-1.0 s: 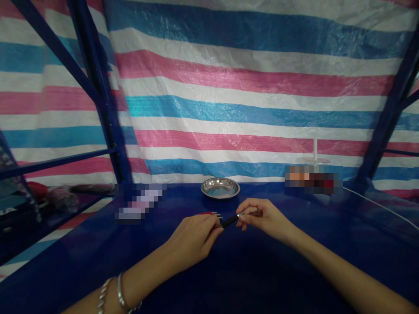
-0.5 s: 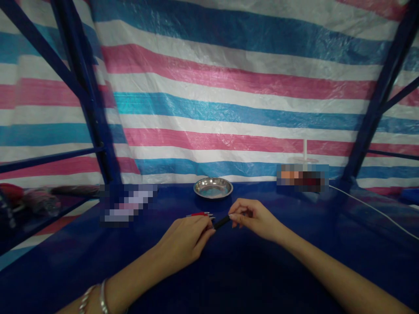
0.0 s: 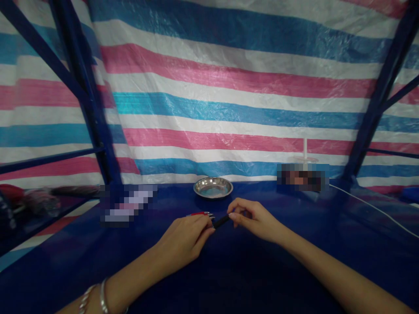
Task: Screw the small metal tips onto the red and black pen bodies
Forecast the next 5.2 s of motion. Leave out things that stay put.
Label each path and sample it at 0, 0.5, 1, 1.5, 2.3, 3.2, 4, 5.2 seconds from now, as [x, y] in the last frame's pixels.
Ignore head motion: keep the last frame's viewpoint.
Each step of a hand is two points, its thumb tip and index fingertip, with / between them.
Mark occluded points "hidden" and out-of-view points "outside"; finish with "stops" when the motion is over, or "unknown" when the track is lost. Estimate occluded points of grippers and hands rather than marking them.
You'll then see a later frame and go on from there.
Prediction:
black pen with metal tip: [219, 222] [221, 223] [221, 223] [188, 199] [195, 211] stops
black pen with metal tip: hidden hidden hidden [201, 228] [201, 228] [202, 229] [218, 227] [218, 225]
left hand: [212, 230]/[211, 233] [213, 230]/[211, 234] [212, 230]/[211, 234] [183, 202]/[181, 206] [188, 210]/[187, 213] [198, 232]/[192, 232] [212, 233]/[208, 236] [212, 232]/[209, 234]
right hand: [230, 216]/[229, 218] [231, 213]/[237, 225] [231, 215]/[238, 228] [234, 209]/[234, 207] [235, 222]/[230, 218] [235, 223]/[234, 222] [228, 221]/[227, 218] [229, 224]/[228, 217]

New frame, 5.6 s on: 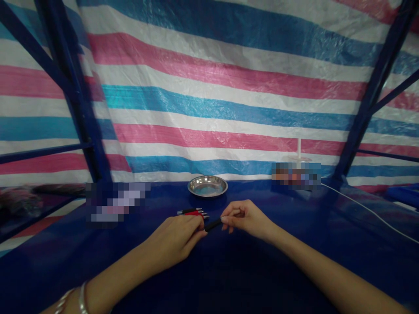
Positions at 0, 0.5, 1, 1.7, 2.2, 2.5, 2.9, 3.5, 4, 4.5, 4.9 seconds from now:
left hand: [204, 233]/[201, 235] [205, 235]/[202, 236] [206, 235]/[203, 236] [204, 231]/[202, 234] [204, 230]/[201, 232] [204, 231]/[202, 234] [204, 230]/[201, 233] [204, 231]/[202, 233] [204, 232]/[202, 233] [206, 231]/[202, 233] [205, 227]/[206, 227]
right hand: [221, 221]/[222, 221] [221, 216]/[228, 229] [222, 215]/[230, 234] [221, 220]/[226, 224] [221, 220]/[224, 222] [222, 219]/[227, 229] [222, 221]/[224, 224] [223, 220]/[227, 227] [223, 220]/[228, 229] [224, 220]/[229, 228] [225, 216]/[229, 225]

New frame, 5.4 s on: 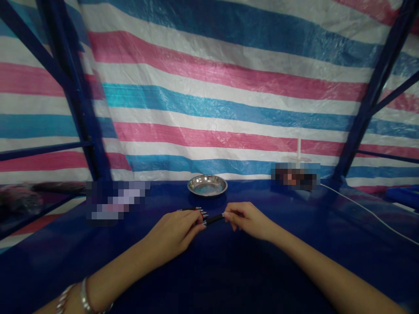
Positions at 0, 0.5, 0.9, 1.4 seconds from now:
black pen with metal tip: [212, 220] [210, 220] [191, 202] [184, 207]
left hand: [202, 227]/[201, 229] [202, 226]/[199, 228] [185, 206]/[183, 209] [176, 209]/[171, 212]
right hand: [224, 216]/[228, 224] [224, 214]/[228, 223] [224, 213]/[223, 215] [224, 215]/[223, 219]

